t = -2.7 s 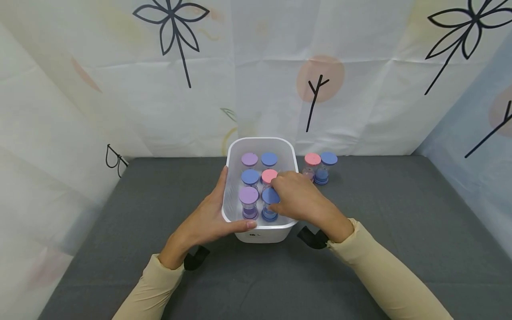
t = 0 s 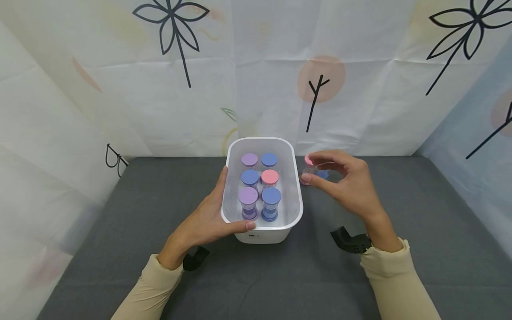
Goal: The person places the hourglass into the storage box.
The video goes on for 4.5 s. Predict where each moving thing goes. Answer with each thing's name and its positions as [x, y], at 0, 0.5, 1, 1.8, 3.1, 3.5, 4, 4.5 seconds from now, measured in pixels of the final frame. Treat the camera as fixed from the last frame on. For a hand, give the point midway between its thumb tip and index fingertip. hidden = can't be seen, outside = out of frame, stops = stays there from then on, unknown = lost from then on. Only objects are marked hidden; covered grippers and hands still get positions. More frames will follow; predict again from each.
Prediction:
blue hourglass: [324, 172] [324, 172] [324, 172] [325, 169] [328, 172] [334, 166] [335, 160] [306, 180]
right hand: [307, 170] [328, 154] [334, 153] [330, 158] [331, 162] [339, 154] [342, 151] [313, 173]

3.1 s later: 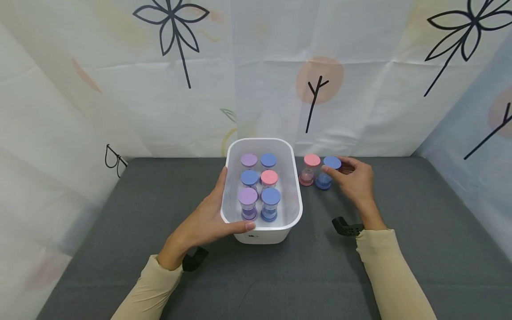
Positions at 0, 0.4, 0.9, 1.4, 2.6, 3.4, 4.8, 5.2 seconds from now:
blue hourglass: [327, 172] [333, 167] [335, 161] [305, 180] [253, 209] [246, 216] stops
right hand: [330, 162] [338, 155] [341, 151] [313, 174] [248, 212] [245, 220] [250, 215] [263, 201]

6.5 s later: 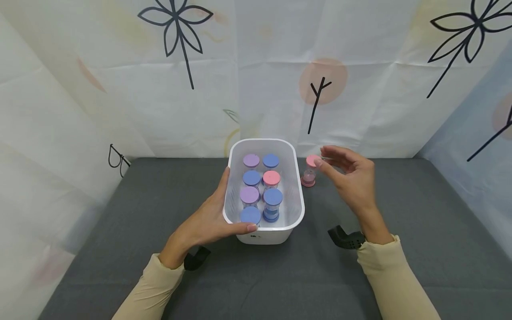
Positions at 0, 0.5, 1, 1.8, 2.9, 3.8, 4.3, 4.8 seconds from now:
pink hourglass: [310, 171] [310, 171] [310, 171] [313, 172] [333, 157] [286, 200] [280, 208] [278, 212]
right hand: [320, 156] [319, 157] [316, 160] [313, 163] [337, 147] [285, 196] [274, 209] [273, 217]

